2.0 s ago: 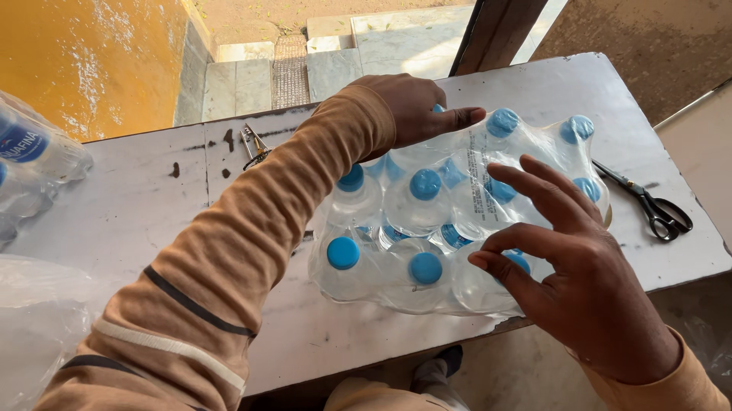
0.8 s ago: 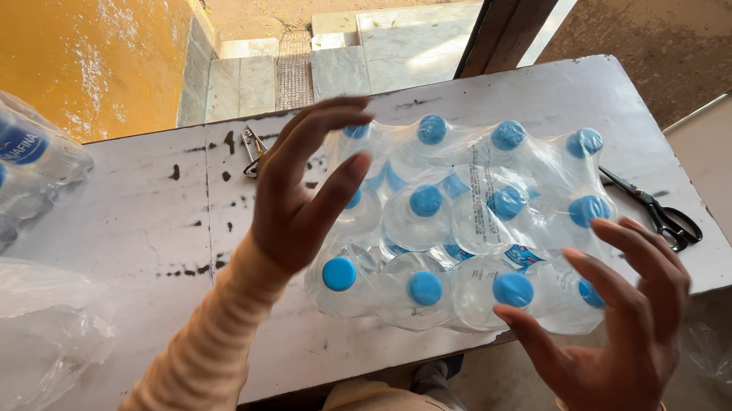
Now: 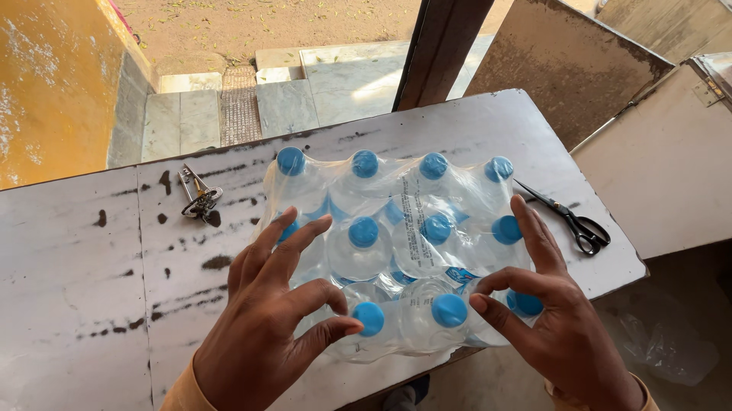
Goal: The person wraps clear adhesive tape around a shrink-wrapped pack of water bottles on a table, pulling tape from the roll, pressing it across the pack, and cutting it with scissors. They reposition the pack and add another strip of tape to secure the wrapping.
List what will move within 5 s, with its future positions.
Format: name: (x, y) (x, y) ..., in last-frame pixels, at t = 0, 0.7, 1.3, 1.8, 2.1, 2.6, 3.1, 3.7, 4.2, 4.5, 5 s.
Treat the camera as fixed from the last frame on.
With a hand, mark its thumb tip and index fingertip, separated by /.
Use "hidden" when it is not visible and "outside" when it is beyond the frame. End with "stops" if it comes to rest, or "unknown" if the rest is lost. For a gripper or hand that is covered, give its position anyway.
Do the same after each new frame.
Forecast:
roll of clear adhesive tape: (525, 235) (525, 235) (525, 235) (525, 235) (525, 235) (498, 252) (500, 250) (505, 251) (533, 273) (541, 269) (539, 267)
left hand: (359, 333)/(335, 315) (355, 266)/(333, 267) (415, 380)/(399, 389) (558, 354)/(546, 335) (536, 257)/(539, 237) (508, 251)/(495, 238) (513, 237)/(488, 237) (519, 237)/(492, 238) (531, 287)/(517, 285) (546, 309)/(512, 272) (546, 295)/(537, 248)
right hand: (475, 300)/(478, 302) (477, 263)/(488, 274) (510, 320)/(525, 298) (587, 337)/(577, 327) (548, 299)/(530, 291) (524, 277)/(502, 260) (526, 263)/(508, 255) (524, 252)/(513, 255) (561, 275)/(562, 271) (574, 272)/(577, 267) (572, 265)/(571, 265)

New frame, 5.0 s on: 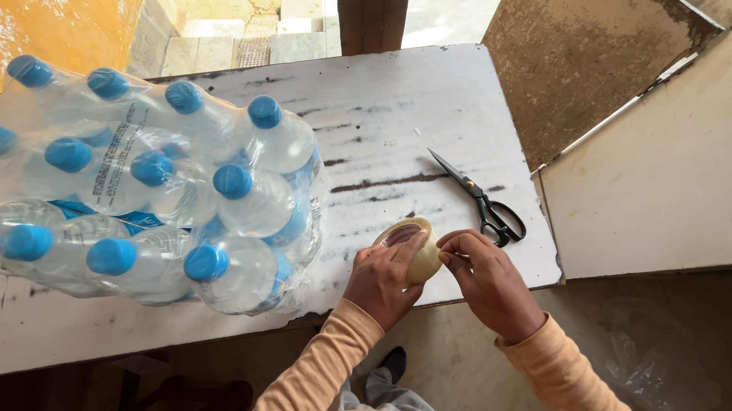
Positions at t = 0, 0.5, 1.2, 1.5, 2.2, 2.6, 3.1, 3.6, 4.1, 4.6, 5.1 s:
black-handled scissors: (482, 199) (482, 199) (482, 199) (482, 199) (482, 199) (476, 197) (513, 218) (527, 256) (497, 250) (484, 245) (487, 244)
left hand: (425, 284)/(423, 229) (420, 303)/(424, 243) (419, 292)/(419, 243) (441, 271)/(434, 254) (421, 250)/(419, 244) (415, 238)/(410, 234) (434, 234)/(417, 219) (436, 222)/(419, 211) (436, 225)/(422, 211) (437, 223)/(420, 211) (416, 250)/(422, 199)
right hand: (442, 254)/(445, 254) (458, 261)/(460, 257) (462, 256)/(451, 256) (457, 255)/(449, 252) (482, 239)/(485, 232) (483, 228)/(497, 214) (519, 244)/(529, 234) (545, 310)/(558, 264) (509, 303)/(525, 253) (495, 291)/(506, 249) (502, 282)/(507, 253)

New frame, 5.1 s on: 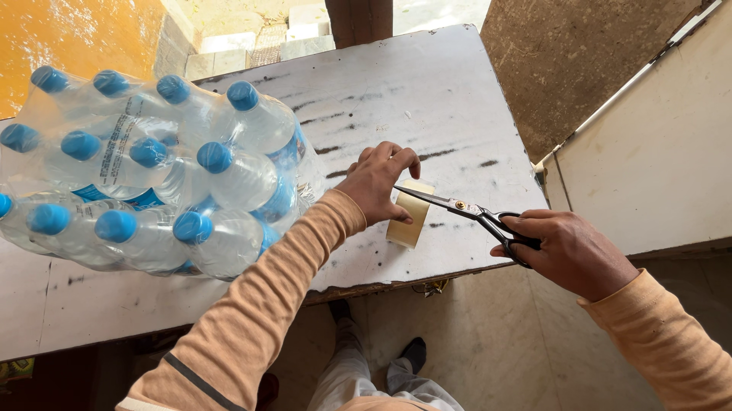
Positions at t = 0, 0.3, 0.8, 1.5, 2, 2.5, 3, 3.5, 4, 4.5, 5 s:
roll of clear adhesive tape: (409, 215) (410, 217) (409, 219) (411, 219) (410, 218) (411, 218) (411, 218) (411, 218) (407, 236) (405, 249) (401, 224)
black-handled scissors: (478, 215) (480, 213) (491, 209) (490, 217) (505, 204) (477, 188) (472, 186) stops
cut strip of clear tape: hidden hidden hidden hidden (416, 158) (407, 159) (398, 159) hidden hidden hidden hidden
left hand: (410, 226)/(413, 176) (415, 233)/(417, 172) (412, 243)/(415, 170) (414, 238)/(413, 176) (412, 240)/(412, 158) (418, 232)/(399, 153) (419, 224)/(391, 159) (356, 189)/(367, 180) (339, 238)/(348, 225) (328, 240)/(343, 226) (335, 247)/(355, 233)
right hand: (494, 250)/(500, 222) (499, 249)/(499, 225) (500, 249)/(513, 229) (503, 255)/(515, 236) (499, 230)/(523, 225) (480, 221)/(493, 206) (473, 223)/(489, 206) (467, 218)/(472, 207) (400, 249)/(434, 219) (416, 270)/(455, 230) (409, 256)/(449, 200)

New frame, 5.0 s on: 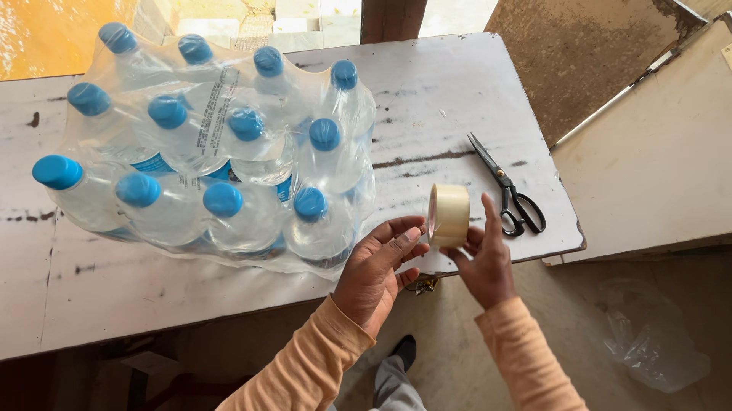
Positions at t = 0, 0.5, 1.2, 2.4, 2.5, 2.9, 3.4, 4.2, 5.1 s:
roll of clear adhesive tape: (448, 216) (451, 183) stops
cut strip of clear tape: hidden hidden (453, 230) (278, 284) (269, 278) (255, 227) (241, 175) (247, 181) (241, 173)
left hand: (410, 233)/(421, 221) (414, 222)/(421, 211) (425, 238)/(433, 225) (215, 308)/(278, 269) (193, 318)/(265, 268) (206, 223)/(210, 194) (226, 191)/(236, 178) (236, 198)/(237, 188) (228, 199)/(221, 188)
right hand: (444, 249)/(487, 195) (454, 233)/(496, 178) (462, 247)/(468, 221) (320, 284)/(324, 267) (311, 289)/(315, 271) (312, 206)/(314, 189) (244, 188)/(250, 170) (245, 198)/(259, 147) (244, 169)/(260, 160)

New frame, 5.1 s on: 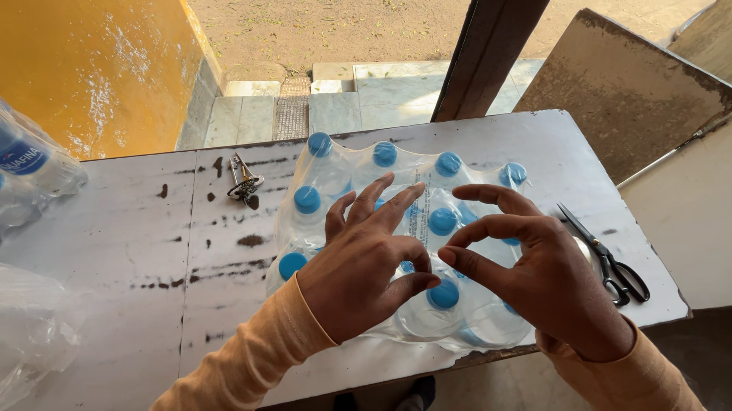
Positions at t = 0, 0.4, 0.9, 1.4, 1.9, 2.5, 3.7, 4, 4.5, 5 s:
left hand: (433, 289)/(416, 277) (438, 186)/(429, 152) (456, 164)/(428, 175) (456, 206)/(439, 164) (414, 248)/(396, 264) (415, 249)/(400, 260) (294, 255)/(278, 215) (286, 252)/(284, 219) (282, 253)/(282, 221) (426, 206)/(402, 199)
right hand: (445, 262)/(450, 252) (449, 258)/(454, 250) (448, 249)/(456, 245) (446, 253)/(455, 249) (448, 251)/(457, 249) (468, 222)/(475, 222) (557, 219)/(573, 178) (510, 215)/(568, 150) (518, 183)/(523, 151) (495, 159)/(486, 156)

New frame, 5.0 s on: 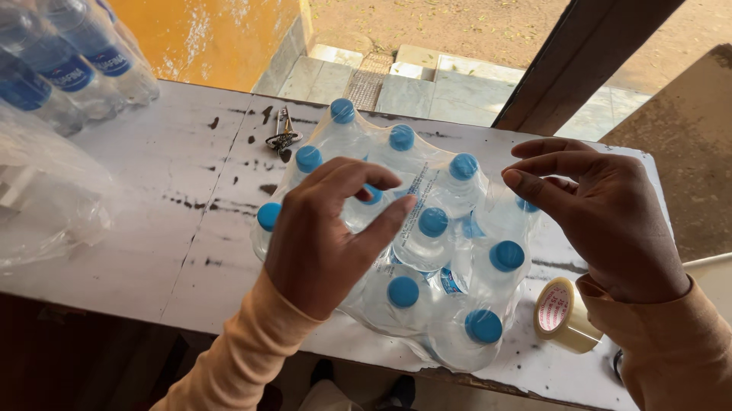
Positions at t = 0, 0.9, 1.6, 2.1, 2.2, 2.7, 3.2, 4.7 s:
left hand: (408, 204)/(390, 190) (470, 193)/(451, 197) (469, 205)/(441, 205) (463, 213)/(440, 212) (459, 214)/(437, 213) (454, 213)/(430, 208) (458, 211)/(434, 207) (438, 200)/(417, 126)
right hand: (514, 180)/(508, 175) (499, 201)/(496, 202) (491, 216)/(492, 217) (491, 212)/(493, 217) (488, 217)/(495, 219) (479, 222)/(492, 219) (478, 221)/(493, 214) (453, 220)/(521, 173)

